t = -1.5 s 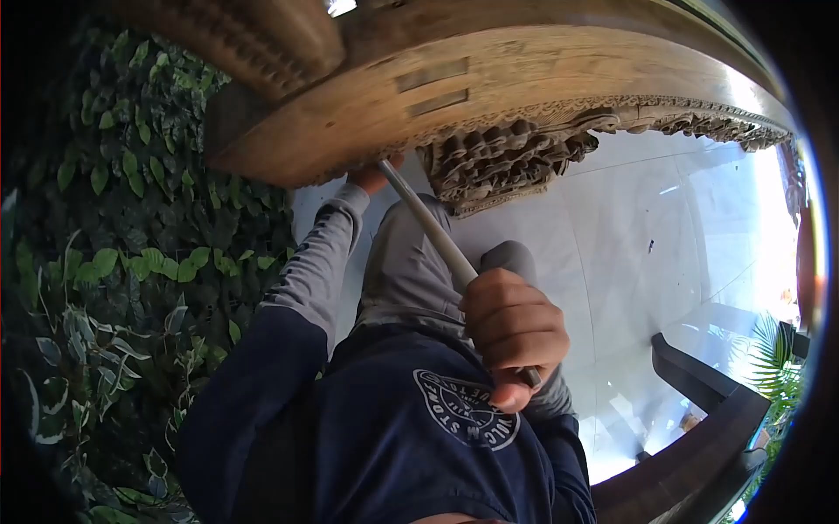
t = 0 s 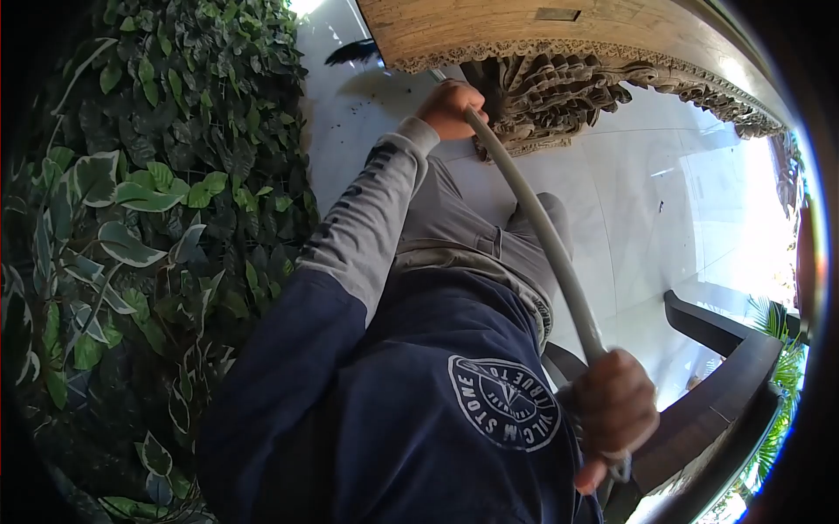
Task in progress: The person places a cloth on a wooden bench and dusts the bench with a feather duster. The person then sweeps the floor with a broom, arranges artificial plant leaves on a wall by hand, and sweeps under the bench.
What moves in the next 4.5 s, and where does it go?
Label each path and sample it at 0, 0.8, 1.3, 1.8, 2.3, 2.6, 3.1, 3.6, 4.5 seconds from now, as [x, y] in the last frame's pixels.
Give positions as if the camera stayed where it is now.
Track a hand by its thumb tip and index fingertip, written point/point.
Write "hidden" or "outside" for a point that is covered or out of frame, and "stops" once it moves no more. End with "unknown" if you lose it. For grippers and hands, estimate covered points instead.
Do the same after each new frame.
broom with gray handle and black bristles: [502, 160] [525, 182] [545, 223] [563, 209] [564, 202] [523, 159] [536, 146] [431, 127] [452, 134]
left hand: [480, 119]/[461, 115] [502, 147]/[481, 140] [514, 203]/[500, 195] [529, 190]/[511, 182] [543, 187]/[519, 179] [498, 122]/[479, 122] [516, 139]/[505, 138] [416, 101]/[404, 106] [444, 128]/[437, 131]
right hand: [576, 471]/[594, 433] outside/[636, 486] outside/[649, 473] outside/[678, 505] [652, 522]/[664, 465] [594, 388]/[616, 349] [696, 387]/[687, 339] [487, 212]/[507, 209] [584, 242]/[584, 241]

